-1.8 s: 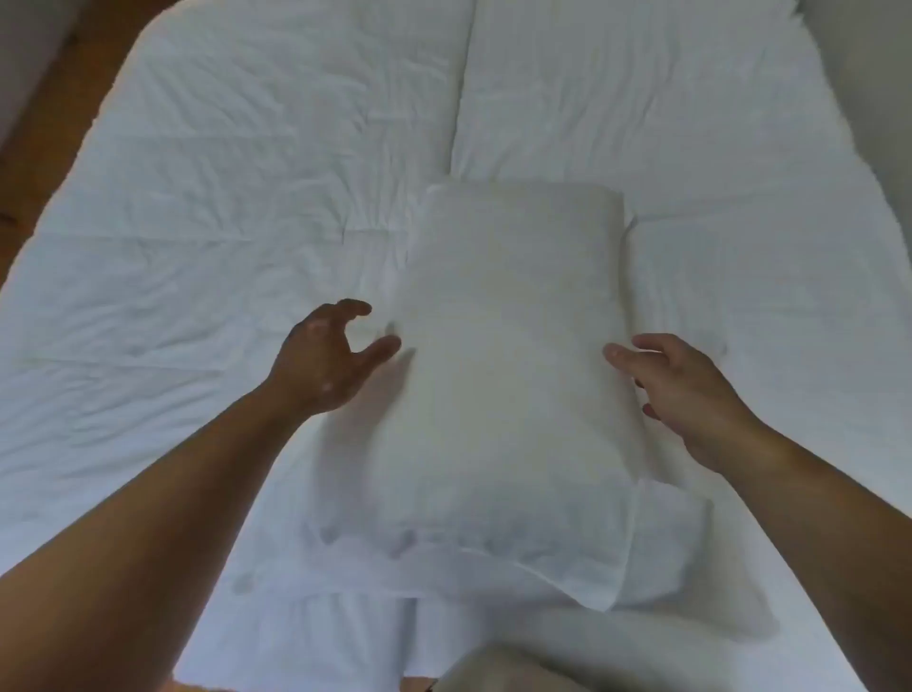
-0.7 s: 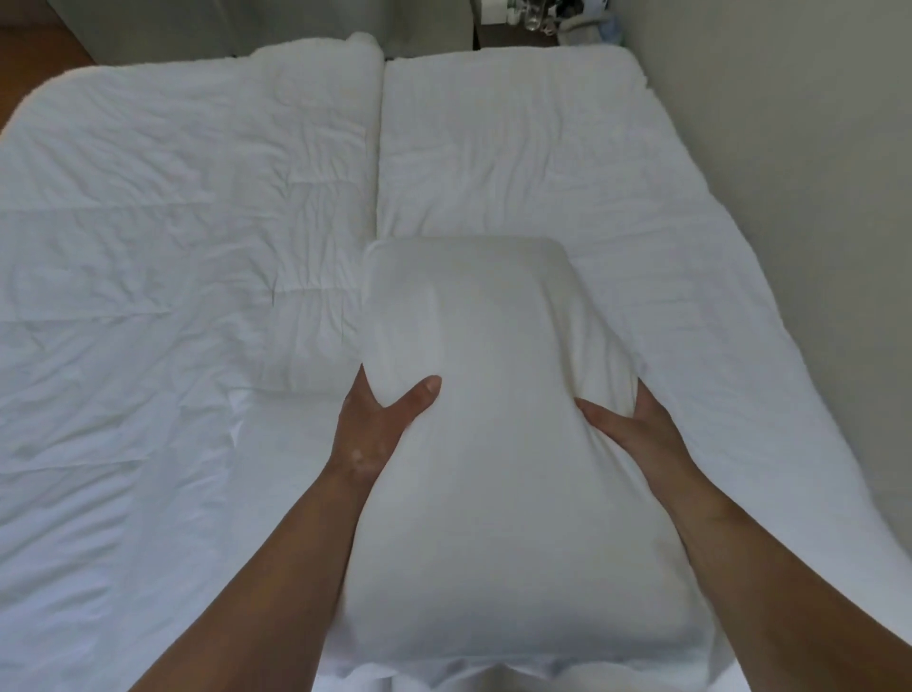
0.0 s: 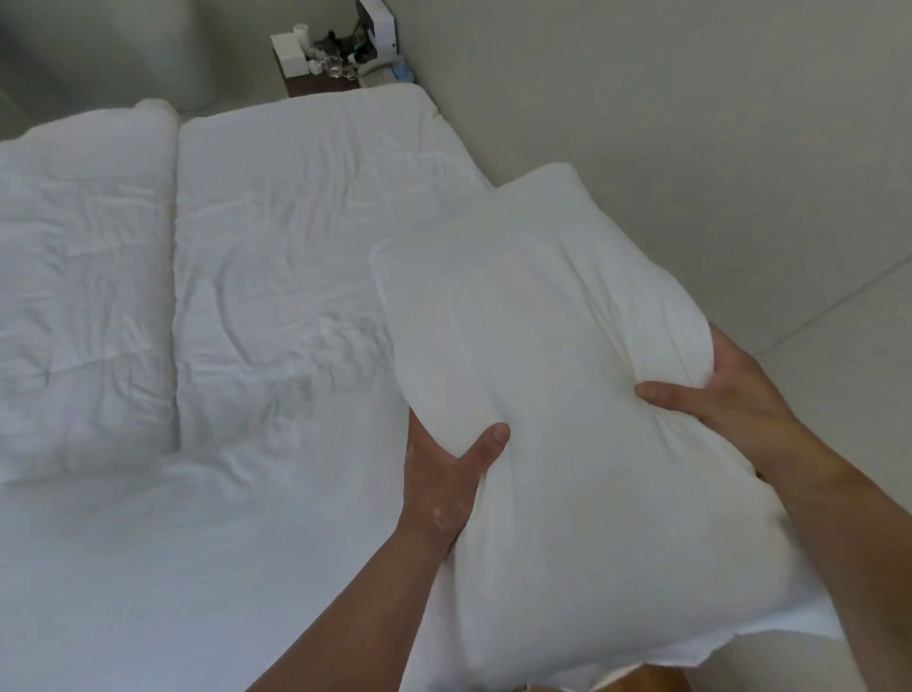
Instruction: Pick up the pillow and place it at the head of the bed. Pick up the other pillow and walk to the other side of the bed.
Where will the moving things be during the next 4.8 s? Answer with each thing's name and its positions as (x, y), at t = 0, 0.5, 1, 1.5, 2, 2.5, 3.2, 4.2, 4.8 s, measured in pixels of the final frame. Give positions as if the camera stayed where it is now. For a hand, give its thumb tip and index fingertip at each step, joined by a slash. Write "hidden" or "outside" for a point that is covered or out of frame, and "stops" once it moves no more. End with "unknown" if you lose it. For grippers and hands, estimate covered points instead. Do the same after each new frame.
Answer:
white pillow: (570, 435) (614, 450) (601, 450) (595, 457) (576, 438) (615, 402) (643, 373) (652, 379) (554, 409)
left hand: (512, 429)/(449, 377) (604, 511)/(548, 474) (585, 487)/(509, 452) (640, 388)/(680, 349) (550, 303)/(582, 303) (578, 268)/(595, 259) (624, 238)/(635, 219) (591, 266)/(618, 223) (454, 630)/(427, 591)
right hand: (626, 397)/(661, 312) (678, 466)/(683, 398) (683, 499)/(700, 431) (663, 506)/(676, 433) (689, 552)/(732, 520) (763, 510)/(785, 489) (793, 485)/(827, 449) (812, 475)/(849, 423) (636, 604)/(629, 545)

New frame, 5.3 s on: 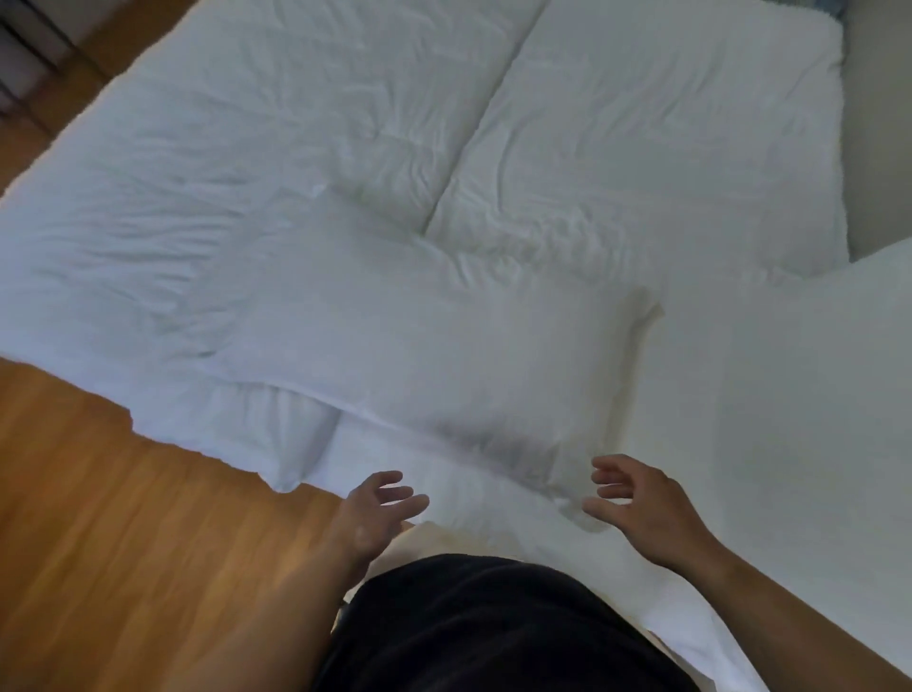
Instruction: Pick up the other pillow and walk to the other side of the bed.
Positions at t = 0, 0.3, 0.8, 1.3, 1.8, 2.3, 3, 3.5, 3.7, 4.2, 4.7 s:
white pillow: (428, 350) (428, 350) (392, 335) (392, 337) (411, 332) (407, 356) (215, 515) outside outside outside outside
left hand: (426, 503)/(406, 483) (397, 444)/(376, 443) (404, 362)/(392, 385) (414, 362)/(408, 389) (393, 358)/(387, 368) (293, 333)/(303, 330) outside/(21, 537) outside outside outside outside
right hand: (583, 509)/(591, 469) (516, 390)/(526, 358) (442, 286)/(465, 249) (433, 281)/(447, 268) (436, 272)/(445, 264) (437, 268)/(457, 261) (186, 492)/(271, 432) outside outside outside outside

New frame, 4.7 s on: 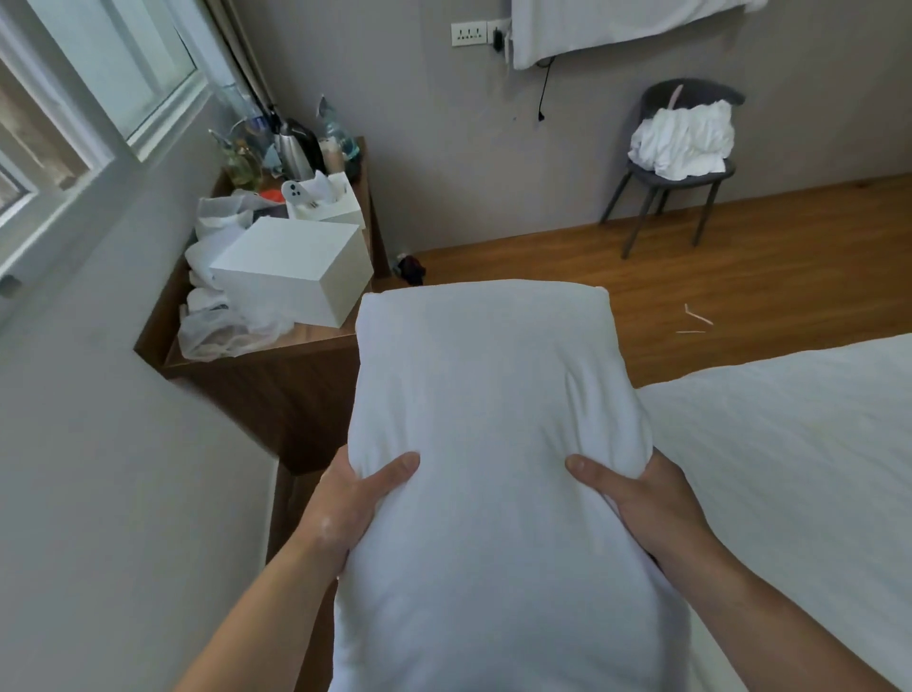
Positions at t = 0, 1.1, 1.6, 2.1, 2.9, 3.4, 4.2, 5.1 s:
white pillow: (496, 485) (563, 186) (628, 147) (772, 117) outside outside outside outside
left hand: (420, 456)/(396, 433) (538, 151)/(533, 158) (618, 110)/(619, 122) (769, 83)/(759, 80) outside outside outside outside
right hand: (569, 461)/(589, 436) (604, 181)/(624, 183) (665, 146)/(688, 156) (813, 117)/(841, 131) outside outside outside outside

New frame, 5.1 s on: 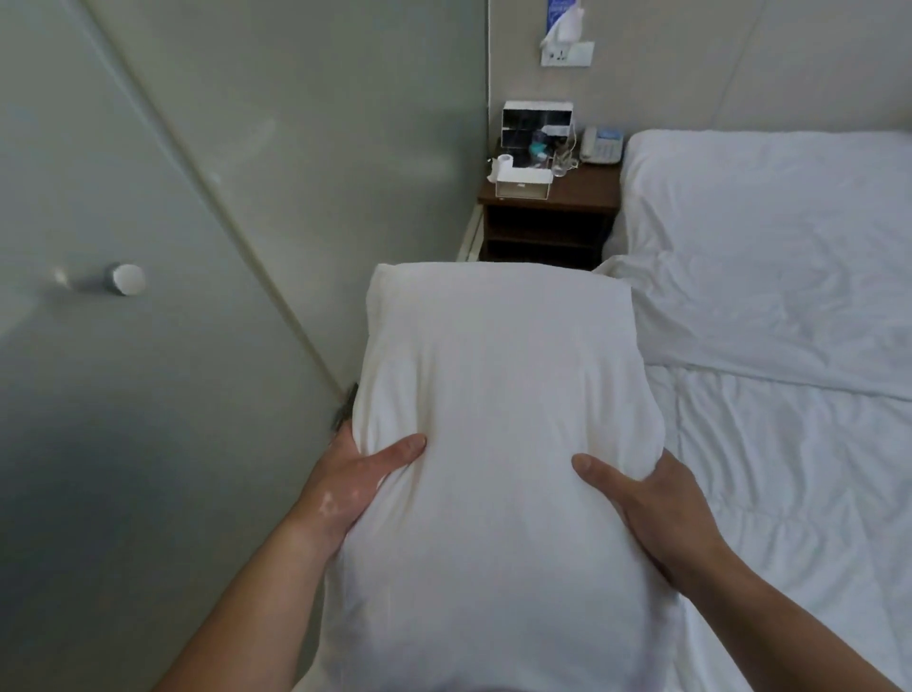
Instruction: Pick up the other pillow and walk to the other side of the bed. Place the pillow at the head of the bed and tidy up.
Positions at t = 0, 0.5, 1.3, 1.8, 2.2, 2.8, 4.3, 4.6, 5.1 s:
white pillow: (506, 471) (523, 258) (597, 121) (617, 78) (673, 63) (754, 57) (761, 120) (749, 121) (731, 134)
left hand: (427, 439)/(394, 403) (470, 215)/(464, 223) (557, 98)/(547, 115) (579, 58)/(581, 76) (642, 37)/(646, 57) (733, 26)/(734, 51) (755, 99)/(743, 118) (733, 97)/(722, 119) (699, 116)/(692, 130)
right hand: (579, 462)/(598, 436) (572, 255)/(597, 254) (635, 114)/(655, 119) (650, 73)/(671, 81) (706, 62)/(726, 74) (792, 56)/(814, 67) (781, 125)/(784, 136) (796, 99)/(803, 102) (780, 125)/(781, 129)

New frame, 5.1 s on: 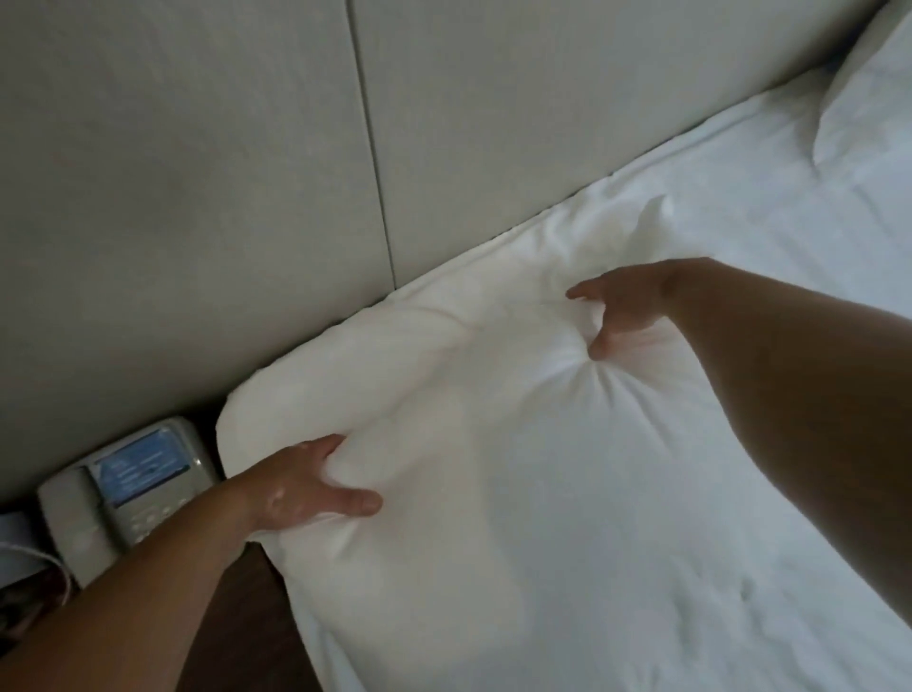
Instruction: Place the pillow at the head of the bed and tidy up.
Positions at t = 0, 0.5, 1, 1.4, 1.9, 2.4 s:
white pillow: (506, 478) (507, 483) (488, 321) (474, 285) (421, 272) (423, 290)
left hand: (387, 504)/(376, 444) (370, 519)/(354, 508) (293, 328)/(238, 332) (246, 333)/(181, 263) (92, 267)/(21, 258) (156, 302)/(91, 307)
right hand: (594, 358)/(570, 290) (649, 351)/(644, 323) (703, 164)/(720, 140) (723, 159)/(664, 44) (715, 84)/(751, 14) (652, 145)/(654, 54)

